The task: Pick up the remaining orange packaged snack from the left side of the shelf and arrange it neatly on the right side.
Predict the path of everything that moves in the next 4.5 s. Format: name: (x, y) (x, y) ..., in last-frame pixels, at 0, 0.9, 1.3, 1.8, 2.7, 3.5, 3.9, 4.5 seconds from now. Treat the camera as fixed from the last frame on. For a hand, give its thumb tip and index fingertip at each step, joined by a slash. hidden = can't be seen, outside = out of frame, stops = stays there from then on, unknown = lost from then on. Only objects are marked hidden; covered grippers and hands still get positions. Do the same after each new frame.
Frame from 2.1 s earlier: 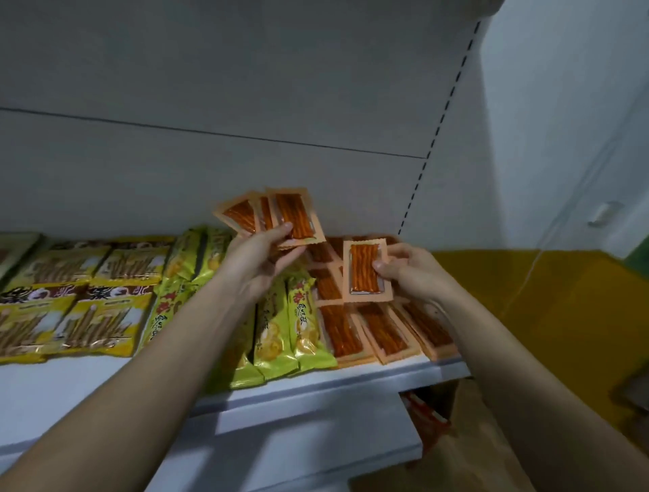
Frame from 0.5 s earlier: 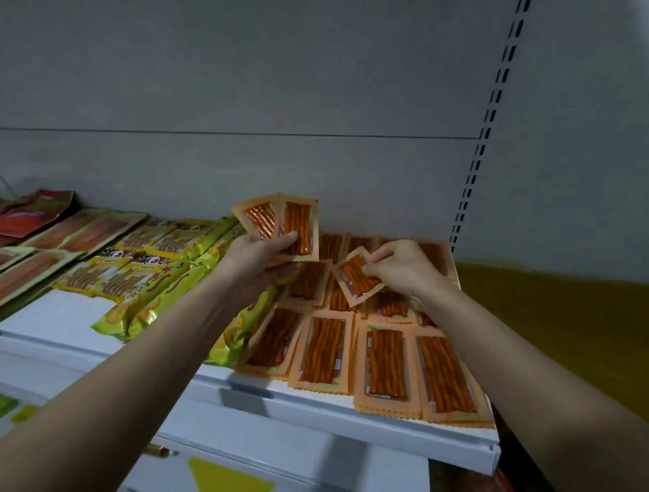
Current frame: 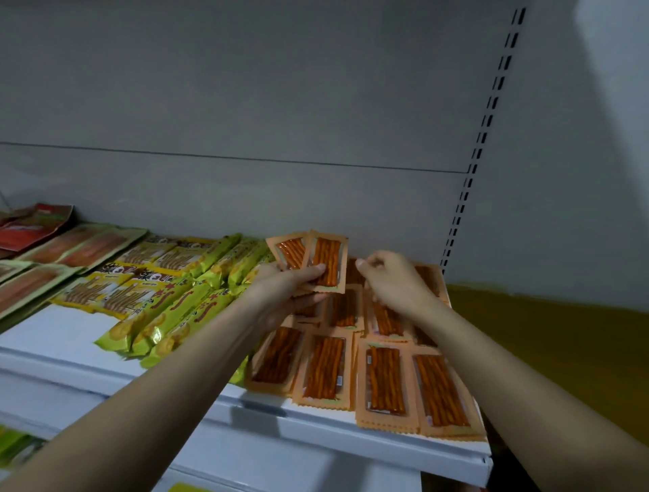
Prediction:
orange spicy-strip snack packet: (327, 262) (403, 310) (390, 317) (390, 317) (390, 317) hidden hidden hidden
orange spicy-strip snack packet: (292, 253) (333, 282) (351, 292) (439, 304) (408, 342) hidden hidden hidden
left hand: (325, 270)/(323, 268) (329, 285)/(327, 281) (345, 293)/(329, 282) (365, 287)/(358, 285) (119, 314)/(125, 314) outside outside outside
right hand: (357, 258)/(358, 268) (406, 304)/(415, 287) (390, 286)/(403, 281) (439, 296)/(444, 281) (148, 314)/(164, 319) outside outside outside

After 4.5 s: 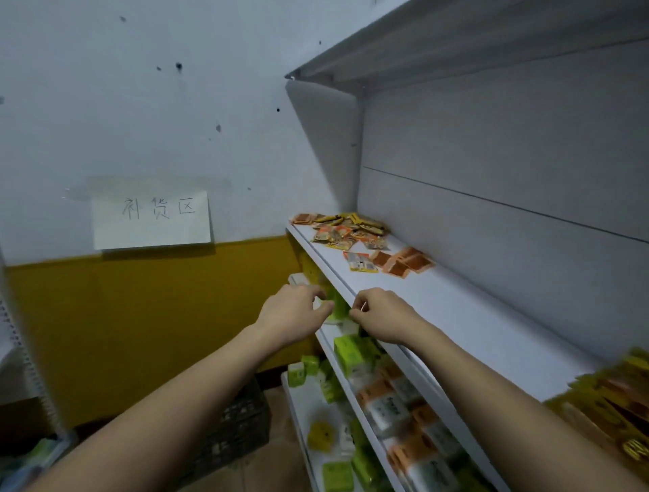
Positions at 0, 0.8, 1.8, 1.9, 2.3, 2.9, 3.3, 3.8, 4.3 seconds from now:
orange spicy-strip snack packet: (381, 260) (381, 260) (373, 247) (371, 241) (384, 241) (382, 241) (379, 229) (374, 230) (374, 228)
orange spicy-strip snack packet: (417, 263) (417, 263) (417, 263) (417, 263) (420, 257) (417, 264) (394, 243) (390, 244) (389, 243)
orange spicy-strip snack packet: (398, 269) (398, 269) (398, 269) (398, 269) (398, 269) (398, 269) (398, 269) (386, 271) (401, 246)
left hand: (335, 296)/(327, 295) (349, 253)/(351, 257) (364, 244)/(368, 245) (366, 238)/(369, 240) (375, 237)/(380, 230) (375, 239)/(380, 229) (372, 228)/(380, 228) (374, 234)/(377, 224) (374, 234)/(375, 223)
right hand: (351, 309)/(355, 315) (385, 253)/(383, 259) (367, 244)/(376, 244) (366, 240)/(374, 235) (403, 242)/(404, 240) (411, 252)/(409, 255) (383, 238)/(383, 240) (386, 256)/(401, 262) (402, 240)/(403, 240)

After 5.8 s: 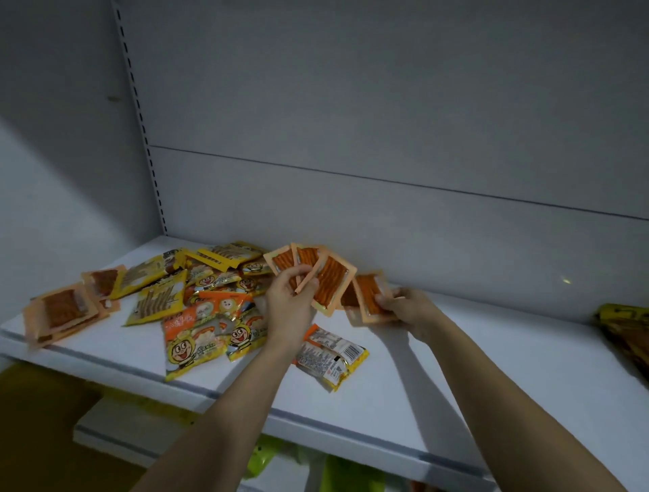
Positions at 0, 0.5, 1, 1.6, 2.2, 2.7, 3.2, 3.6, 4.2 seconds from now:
orange spicy-strip snack packet: (284, 263) (371, 284) outside hidden hidden hidden hidden outside outside
orange spicy-strip snack packet: (308, 262) (398, 279) outside hidden hidden hidden hidden outside outside
orange spicy-strip snack packet: (331, 280) (428, 308) outside hidden hidden hidden hidden outside outside
orange spicy-strip snack packet: (372, 297) (466, 334) outside hidden hidden hidden hidden outside outside
left hand: (315, 280)/(313, 268) (406, 301)/(363, 260) outside unknown
right hand: (375, 297)/(382, 304) (456, 336)/(450, 328) outside unknown

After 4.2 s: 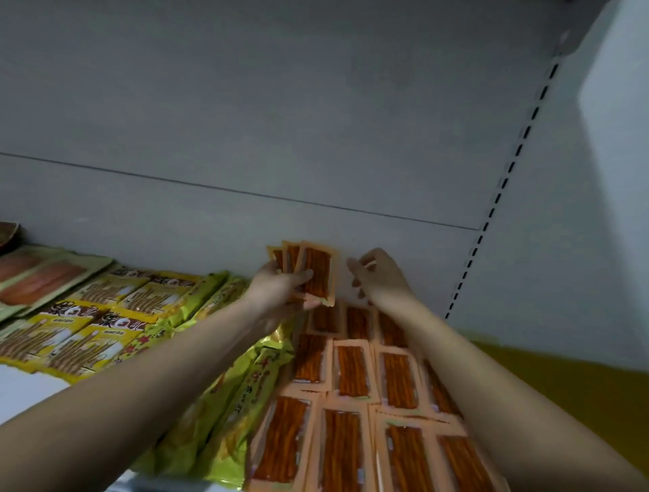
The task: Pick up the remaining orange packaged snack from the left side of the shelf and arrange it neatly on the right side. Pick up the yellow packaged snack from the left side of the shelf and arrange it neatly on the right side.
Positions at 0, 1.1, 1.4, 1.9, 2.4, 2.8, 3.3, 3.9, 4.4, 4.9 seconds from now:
orange spicy-strip snack packet: (276, 260) (297, 274) (320, 284) (361, 300) (377, 297) (424, 306) (458, 334) (438, 360) hidden hidden
orange spicy-strip snack packet: (293, 260) (318, 282) (342, 292) (423, 312) (402, 333) (402, 333) (402, 333) (402, 333) hidden hidden
orange spicy-strip snack packet: (317, 273) (359, 321) (362, 326) (362, 326) (362, 326) (362, 326) (362, 326) (362, 326) hidden hidden
left hand: (313, 274)/(308, 263) (318, 286)/(320, 279) (343, 297)/(342, 294) (348, 299)/(345, 296) (359, 297)/(354, 292) (402, 301)/(395, 300) (360, 305)/(354, 319) (101, 358)/(98, 364) outside outside
right hand: (349, 259)/(358, 266) (360, 318)/(371, 308) (354, 285)/(363, 281) (426, 309)/(429, 300) (396, 308)/(398, 307) (411, 305)/(420, 287) (436, 331)/(441, 319) (141, 366)/(143, 371) outside outside

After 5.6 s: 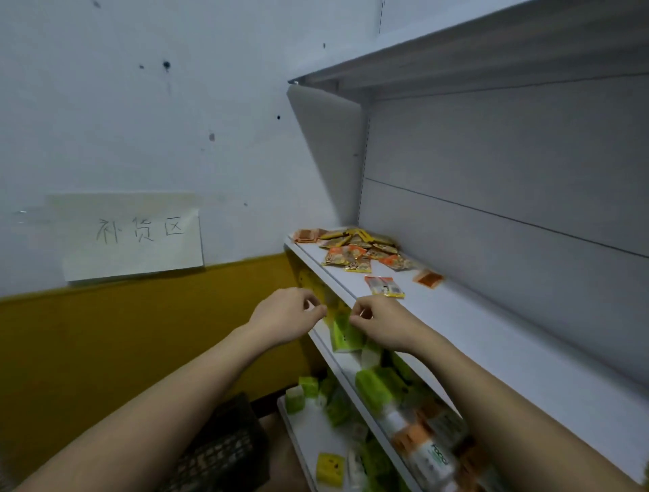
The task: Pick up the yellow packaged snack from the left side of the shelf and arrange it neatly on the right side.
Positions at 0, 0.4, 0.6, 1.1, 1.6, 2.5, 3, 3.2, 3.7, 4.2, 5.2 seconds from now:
yellow wafer-roll snack packet: hidden (332, 226) (332, 226) (336, 224) (338, 217) (314, 217) (319, 217) (325, 219) (332, 219) (329, 220) (329, 214)
yellow wafer-roll snack packet: hidden (336, 243) (336, 243) (336, 243) (336, 243) (336, 242) (343, 219) (338, 225) (344, 225) (341, 225) (332, 217)
yellow wafer-roll snack packet: hidden (369, 231) (369, 231) hidden hidden hidden hidden hidden (380, 242) (367, 222) (345, 222)
left hand: (329, 302)/(322, 304) (328, 264)/(328, 267) (324, 249)/(326, 252) (328, 227)/(330, 223) (331, 221)/(335, 221) (312, 220)/(314, 217) (317, 216)/(318, 207) (332, 215)/(332, 211) (338, 221)/(338, 212) stops
right hand: (348, 317)/(350, 324) (349, 269)/(347, 276) (351, 249)/(350, 255) (350, 225)/(347, 230) (354, 214)/(361, 217) (341, 232)/(350, 231) (350, 219)/(354, 215) (345, 222)/(352, 218) (378, 234)/(393, 237) (370, 219)/(377, 216) (385, 222)/(388, 220)

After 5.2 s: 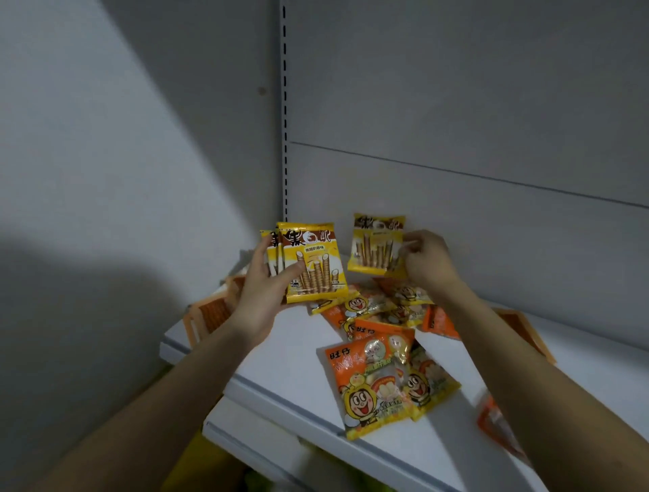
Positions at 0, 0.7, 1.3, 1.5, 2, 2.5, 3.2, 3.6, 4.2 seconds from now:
yellow wafer-roll snack packet: (269, 258) (593, 354) hidden hidden hidden hidden hidden hidden hidden
yellow wafer-roll snack packet: (278, 261) (639, 376) hidden hidden hidden hidden hidden hidden hidden
yellow wafer-roll snack packet: (311, 263) (627, 371) hidden hidden hidden hidden hidden hidden hidden
yellow wafer-roll snack packet: (377, 244) outside hidden hidden hidden hidden hidden hidden hidden
left hand: (301, 264)/(278, 235) outside/(609, 322) unknown
right hand: (408, 247)/(403, 238) outside unknown

